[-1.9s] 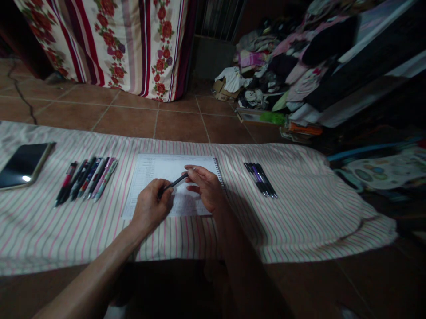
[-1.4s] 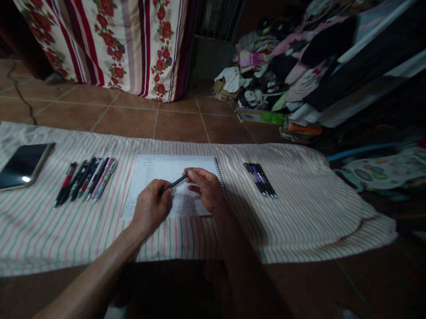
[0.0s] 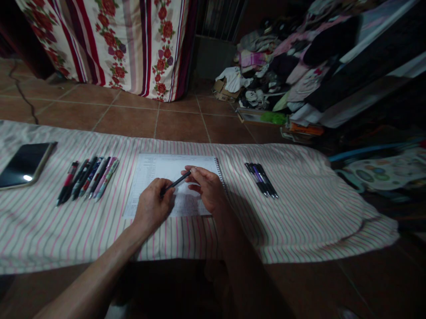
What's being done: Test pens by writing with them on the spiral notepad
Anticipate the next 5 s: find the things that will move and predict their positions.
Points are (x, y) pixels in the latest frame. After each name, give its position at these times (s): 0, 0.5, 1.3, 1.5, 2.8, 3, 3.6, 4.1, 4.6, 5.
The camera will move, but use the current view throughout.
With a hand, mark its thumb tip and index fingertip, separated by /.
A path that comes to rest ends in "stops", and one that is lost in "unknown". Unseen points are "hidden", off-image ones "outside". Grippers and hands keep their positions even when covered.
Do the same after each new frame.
black pen with silver tip: (175, 183) (174, 179) (171, 186) (169, 183) (158, 174) stops
left hand: (171, 189)/(172, 190) (171, 187)/(171, 189) (165, 183)/(170, 195) (156, 181)/(168, 189) (144, 220)/(153, 206) stops
right hand: (191, 168)/(186, 168) (192, 168)/(191, 161) (179, 178)/(171, 171) (179, 176)/(172, 167) (135, 180)/(138, 182) (137, 181)/(140, 184) stops

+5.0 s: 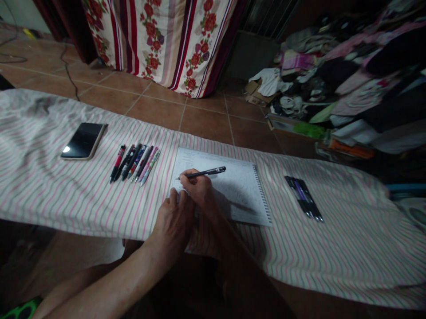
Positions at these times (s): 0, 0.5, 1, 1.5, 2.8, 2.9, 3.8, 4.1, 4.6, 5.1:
black pen with silver tip: (202, 174) (201, 174) (201, 173) (200, 173) (251, 166) (264, 168) (329, 200) (327, 204) (321, 205) (315, 200)
left hand: (185, 213)/(192, 199) (186, 213)/(192, 201) (185, 214)/(191, 198) (186, 214)/(191, 200) (200, 208)/(190, 207) (202, 207)/(192, 206) (231, 217)/(225, 212) stops
right hand: (182, 176)/(181, 178) (182, 176)/(181, 178) (181, 178)/(181, 180) (181, 178)/(180, 180) (231, 168)/(226, 173) (244, 171)/(238, 175) (325, 215)/(318, 212) (327, 219)/(329, 213) (331, 219)/(329, 217) (329, 218)/(322, 209)

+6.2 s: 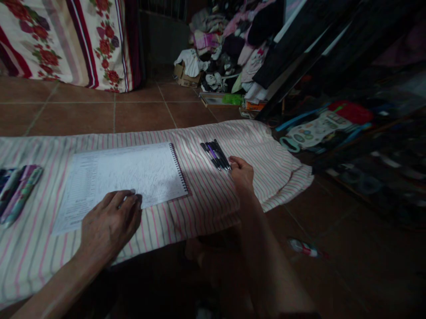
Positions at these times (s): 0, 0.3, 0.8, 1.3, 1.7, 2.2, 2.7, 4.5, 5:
black pen with silver tip: (222, 153) (222, 153) (222, 153) (228, 150) (164, 152) (114, 198) (99, 206) hidden (221, 152)
left hand: (139, 206)/(141, 199) (139, 206)/(139, 199) (139, 206)/(139, 199) (139, 205)/(139, 198) (129, 187)/(124, 174) (96, 183)/(106, 185) (78, 185)/(89, 191) (126, 193)/(126, 193) (128, 192)/(128, 193)
right hand: (233, 164)/(229, 158) (230, 163)/(228, 158) (232, 162)/(231, 158) (237, 157)/(237, 153) (185, 163)/(184, 158) (118, 205)/(119, 212) (99, 210)/(106, 223) unknown

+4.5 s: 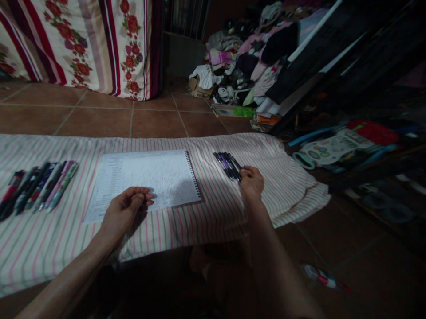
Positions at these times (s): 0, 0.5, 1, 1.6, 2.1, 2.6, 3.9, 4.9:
pale green patterned pen: (62, 187) (62, 187) (62, 187) (62, 187) (62, 187) (62, 187) (68, 179) (75, 172)
left hand: (151, 193)/(149, 193) (153, 192)/(150, 193) (151, 192)/(149, 193) (129, 188)/(134, 188) (68, 186)/(83, 180) (37, 199)/(49, 194) (61, 194)/(58, 194) (77, 182)/(75, 175)

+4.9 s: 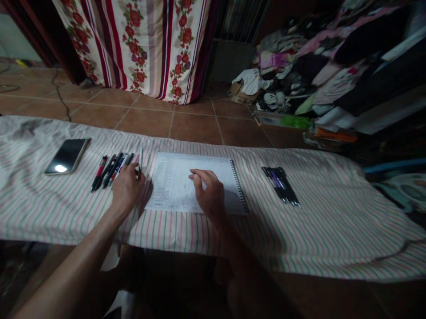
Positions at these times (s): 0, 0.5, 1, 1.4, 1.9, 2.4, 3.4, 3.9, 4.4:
pale green patterned pen: (140, 165) (166, 168) (179, 170) (185, 173) (191, 174) (188, 174) stops
left hand: (143, 174)/(141, 167) (171, 172)/(167, 170) (185, 174)/(184, 170) (196, 176)/(192, 173) (204, 176)/(199, 172) (198, 174)/(196, 174) (197, 175)/(195, 173) (194, 174)/(193, 172) (200, 175)/(195, 173)
right hand: (198, 176)/(189, 172) (188, 180)/(186, 173) (197, 176)/(194, 174) (204, 176)/(202, 175) (211, 171)/(207, 178) (209, 172)/(207, 176) (207, 172)/(205, 177) (205, 172)/(202, 173) (207, 172)/(206, 182)

